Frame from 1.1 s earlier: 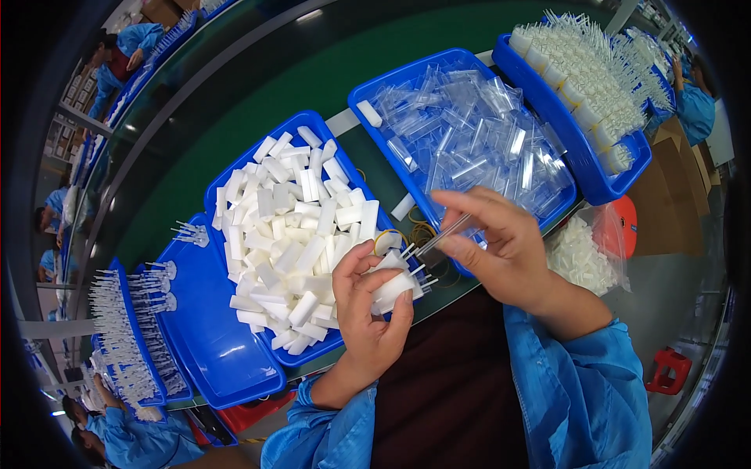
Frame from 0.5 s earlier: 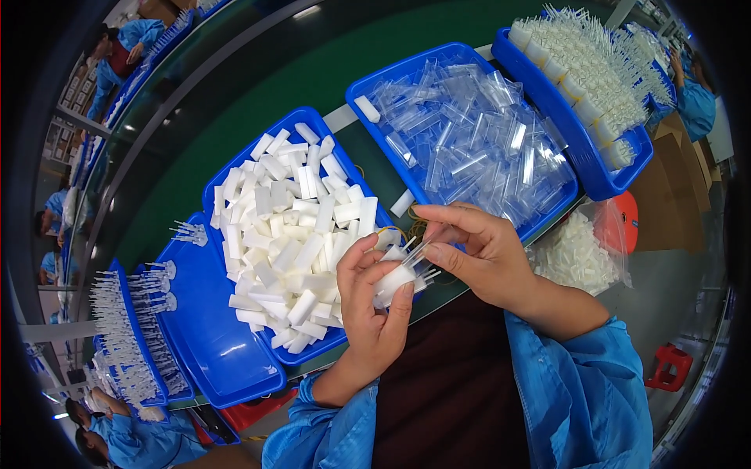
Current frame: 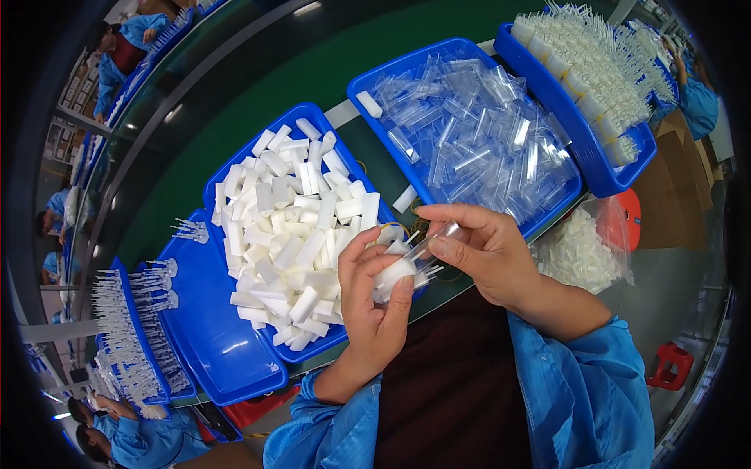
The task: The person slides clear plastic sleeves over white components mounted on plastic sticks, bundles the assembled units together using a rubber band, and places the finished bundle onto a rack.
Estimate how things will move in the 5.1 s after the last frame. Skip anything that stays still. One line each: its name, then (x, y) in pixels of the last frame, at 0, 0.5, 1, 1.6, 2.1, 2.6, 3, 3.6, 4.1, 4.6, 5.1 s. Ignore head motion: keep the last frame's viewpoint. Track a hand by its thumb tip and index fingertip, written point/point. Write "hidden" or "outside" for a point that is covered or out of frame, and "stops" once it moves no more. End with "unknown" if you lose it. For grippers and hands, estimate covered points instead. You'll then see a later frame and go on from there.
bunch of white components on plastic sticks: (397, 271) (398, 268) (403, 268) (402, 285) (405, 288) (401, 287) (406, 289) (397, 281) (405, 280) (406, 277) (406, 269)
clear plastic sleeve: (431, 244) (421, 249) (429, 250) (419, 293) (420, 306) (414, 303) (420, 307) hidden hidden hidden hidden
clear plastic sleeve: hidden hidden hidden hidden hidden hidden hidden (461, 204) (451, 242) (440, 242) (445, 248)
left hand: (408, 277)/(400, 259) (402, 274)/(399, 258) (410, 280)/(399, 257) (442, 362)/(332, 296) (418, 360)/(348, 285) (390, 302)/(376, 269) (393, 298)/(383, 267) (405, 289)/(394, 266) (416, 288)/(406, 265) (415, 287)/(407, 265) (417, 280)/(408, 258)
right hand: (433, 250)/(419, 214) (431, 257)/(421, 219) (435, 261)/(428, 223) (416, 306)/(430, 277) (422, 324)/(435, 294) (424, 277)/(413, 244) (436, 120)/(421, 113) (465, 191)/(455, 194) (443, 256)/(439, 206) (437, 255)/(428, 217) (441, 252)/(430, 219)

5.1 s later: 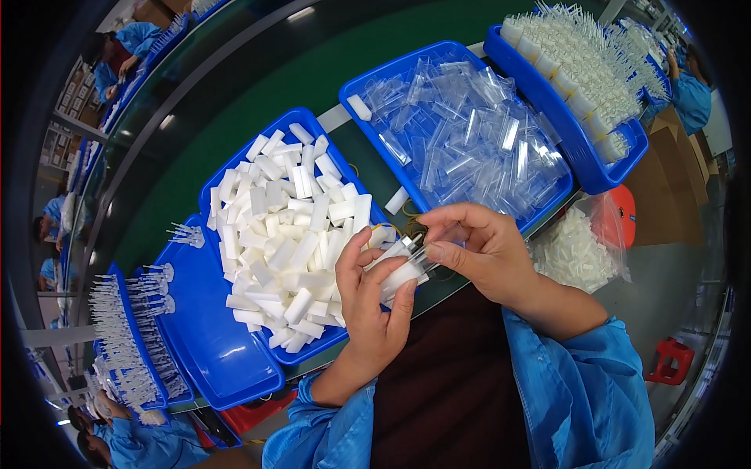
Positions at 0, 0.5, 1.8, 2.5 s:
clear plastic sleeve: (437, 247) (433, 243) (425, 260) (418, 286)
left hand: (409, 280)/(400, 259) (405, 276)/(395, 257) (409, 276)/(399, 259) (421, 316)/(397, 258)
right hand: (432, 251)/(420, 220) (432, 253)/(420, 213) (432, 268)/(426, 243) (418, 296)/(415, 272)

